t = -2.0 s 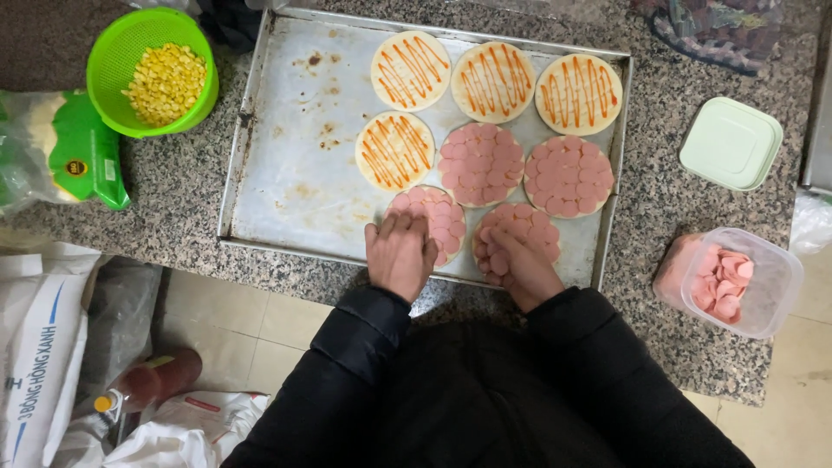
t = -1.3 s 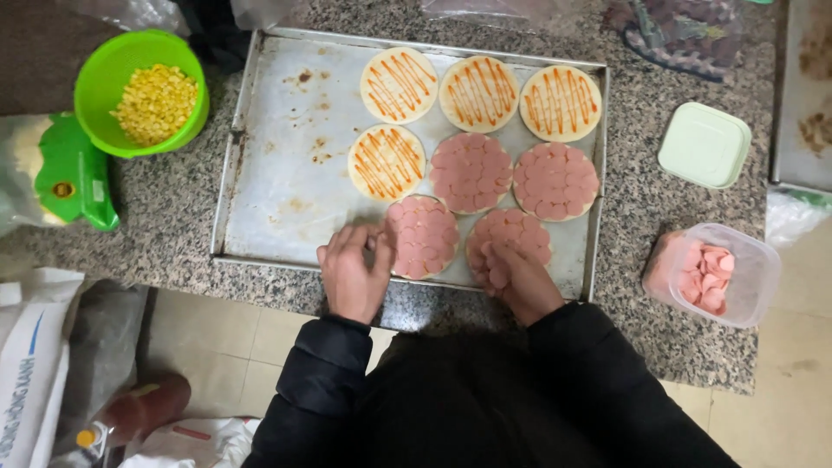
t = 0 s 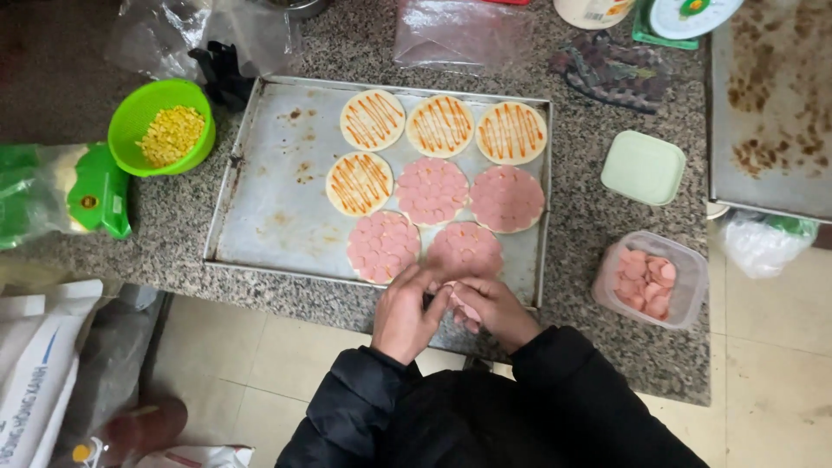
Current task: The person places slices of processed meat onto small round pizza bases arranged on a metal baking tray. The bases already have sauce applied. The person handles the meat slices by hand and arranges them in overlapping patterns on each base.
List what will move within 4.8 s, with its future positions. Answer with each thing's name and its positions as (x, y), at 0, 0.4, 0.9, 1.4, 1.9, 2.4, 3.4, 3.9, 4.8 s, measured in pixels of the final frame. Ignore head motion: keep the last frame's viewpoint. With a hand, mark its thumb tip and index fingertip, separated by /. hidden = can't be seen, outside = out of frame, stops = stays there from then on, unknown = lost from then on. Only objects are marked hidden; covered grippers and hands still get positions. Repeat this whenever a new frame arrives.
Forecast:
handful of pink meat slices: (462, 304) (379, 247) (382, 226) (399, 185) (406, 186) (399, 179) (384, 176) stops
left hand: (449, 292)/(441, 285) (363, 222)/(361, 230) (357, 201)/(355, 205) (343, 157)/(343, 161) (364, 158)/(359, 163) (366, 156)/(355, 161) (371, 177)/(373, 176) (367, 169)/(364, 172) (371, 161)/(368, 164)
right hand: (453, 285)/(441, 289) (380, 229)/(378, 249) (372, 208)/(372, 217) (399, 167)/(392, 172) (411, 176)/(404, 182) (397, 172)/(393, 172) (382, 163)/(379, 158) (387, 168)/(393, 164) (391, 170)/(386, 172)

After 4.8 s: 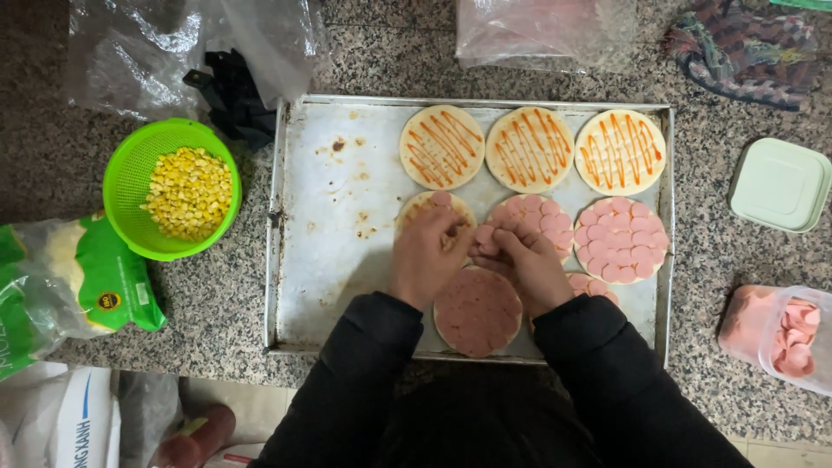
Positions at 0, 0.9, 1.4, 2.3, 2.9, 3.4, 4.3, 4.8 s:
handful of pink meat slices: (489, 239) (498, 243) (494, 244) (491, 262) (489, 261) (490, 270) (494, 266) (484, 262)
left hand: (475, 230)/(464, 227) (438, 229)/(428, 232) (435, 223)/(425, 229) (446, 247)/(439, 245) (437, 245)/(426, 251) (475, 263)/(468, 258) (445, 270)/(436, 268) (433, 265)/(425, 269)
right hand: (492, 230)/(483, 229) (493, 240)/(494, 232) (488, 240)/(489, 237) (483, 258)/(476, 243) (482, 254)/(477, 245) (467, 266)/(464, 249) (490, 258)/(486, 250) (481, 255)/(473, 246)

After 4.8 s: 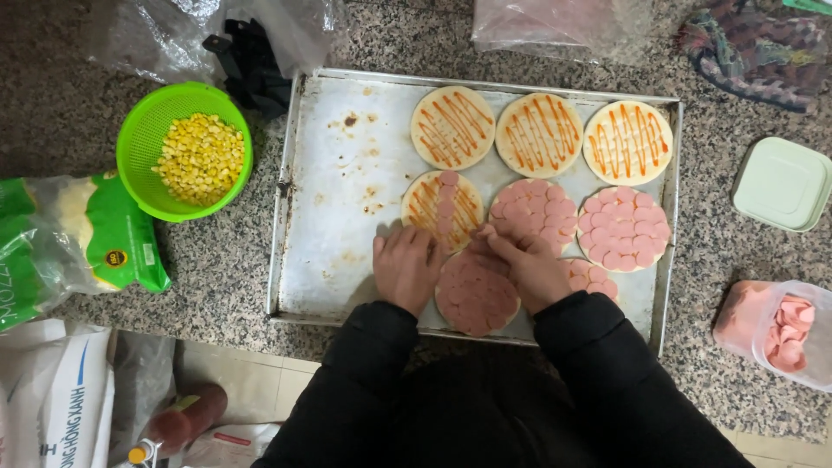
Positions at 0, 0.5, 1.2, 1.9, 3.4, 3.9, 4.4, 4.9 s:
handful of pink meat slices: (489, 242) (484, 250) (485, 246) (485, 245) (485, 213) (484, 213) (477, 216) (474, 212)
left hand: (439, 243)/(430, 248) (474, 245)/(475, 239) (436, 237)/(426, 239) (441, 230)/(433, 230) (437, 176)/(424, 179) (438, 175)/(423, 178) (476, 203)/(473, 197) (420, 186)/(412, 187)
right hand: (486, 234)/(479, 226) (472, 247)/(467, 238) (480, 236)/(476, 240) (486, 233)/(481, 239) (487, 203)/(483, 206) (480, 203)/(478, 203) (475, 206)/(467, 203) (474, 205)/(471, 198)

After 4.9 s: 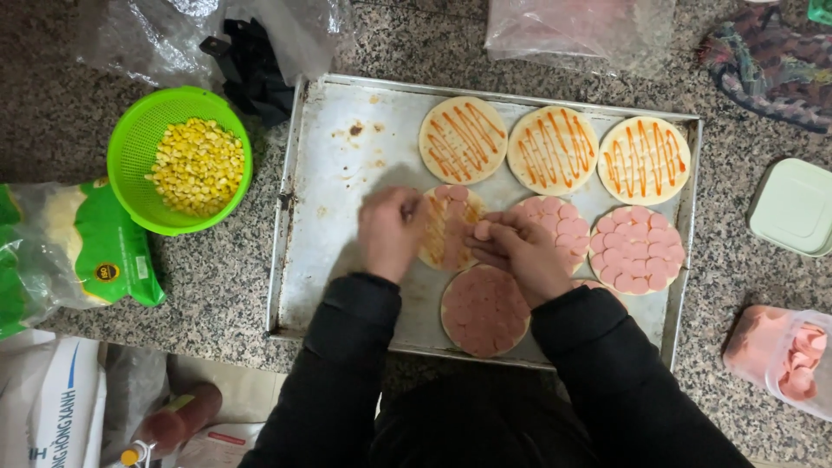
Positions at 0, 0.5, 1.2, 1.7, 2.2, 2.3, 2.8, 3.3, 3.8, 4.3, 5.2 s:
handful of pink meat slices: (485, 233) (486, 231) (482, 234) (476, 239) (478, 237) (478, 237) (482, 233) (482, 232) (473, 244) (468, 246) (471, 239)
left hand: (428, 203)/(419, 203) (429, 195)/(421, 196) (433, 192)/(418, 199) (471, 231)/(464, 223) (474, 243)/(473, 238) (475, 241)/(466, 235) (425, 212)/(420, 211) (422, 207)/(410, 210) (466, 237)/(466, 231) (459, 242)/(460, 236) (421, 223)/(413, 223)
right hand: (486, 226)/(481, 218) (484, 226)/(484, 219) (482, 229)/(478, 225) (472, 237)/(468, 225) (477, 224)/(471, 222) (483, 226)/(479, 224) (485, 226)/(479, 223) (485, 226)/(480, 222) (467, 237)/(463, 234) (466, 241)/(460, 237) (477, 228)/(474, 234)

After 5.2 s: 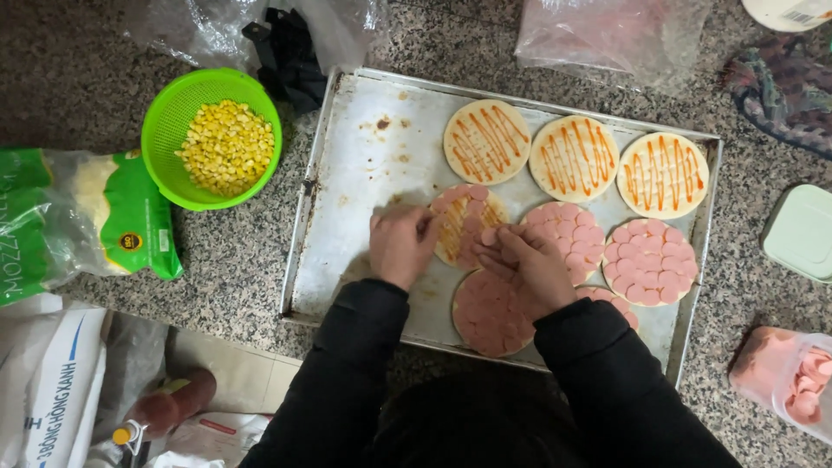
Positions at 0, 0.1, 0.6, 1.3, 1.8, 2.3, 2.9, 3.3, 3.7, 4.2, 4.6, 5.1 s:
handful of pink meat slices: (490, 238) (491, 238) (485, 239) (492, 261) (492, 252) (480, 256) (487, 255) (488, 254) (486, 254) (484, 255) (480, 261) (497, 252)
left hand: (440, 220)/(432, 219) (435, 216)/(426, 218) (448, 223)/(438, 226) (440, 233)/(432, 232) (433, 234)/(421, 239) (475, 249)/(476, 241) (445, 244)/(439, 240) (440, 247)/(429, 252) (441, 244)/(428, 251) (439, 247)/(434, 251) (474, 259)/(471, 253) (454, 259)/(451, 257)
right hand: (497, 227)/(493, 233) (499, 228)/(493, 232) (490, 235)/(484, 231) (483, 256)/(468, 242) (486, 245)/(479, 240) (477, 245)/(465, 245) (486, 251)/(482, 245) (489, 252)/(484, 250) (491, 254)/(484, 249) (493, 249)/(483, 249) (481, 257)/(474, 255) (506, 245)/(499, 247)

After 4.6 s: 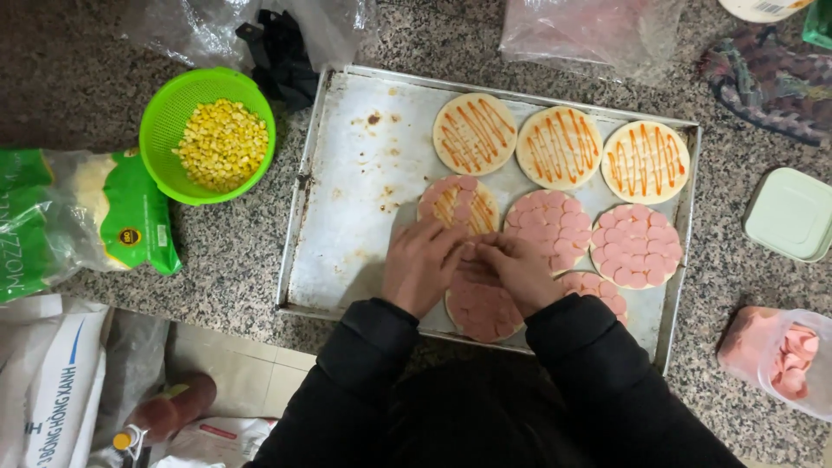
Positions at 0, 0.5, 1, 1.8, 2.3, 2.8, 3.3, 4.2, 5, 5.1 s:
handful of pink meat slices: (472, 250) (488, 240) (489, 237) hidden hidden hidden hidden hidden hidden hidden
left hand: (465, 246)/(462, 240) (446, 249)/(444, 247) (440, 243)/(429, 252) (439, 211)/(428, 214) (452, 191)/(438, 197) (443, 191)/(433, 192) (489, 241)/(485, 237) (647, 344)/(641, 333) (675, 348)/(669, 324) (677, 349)/(665, 332)
right hand: (473, 245)/(466, 244) (496, 233)/(490, 236) (494, 233)/(490, 231) (487, 234)/(469, 231) (496, 230)/(477, 229) (499, 230)/(481, 227) (603, 283)/(590, 283) (764, 333)/(772, 334) (741, 332)/(747, 324) (747, 337)/(752, 328)

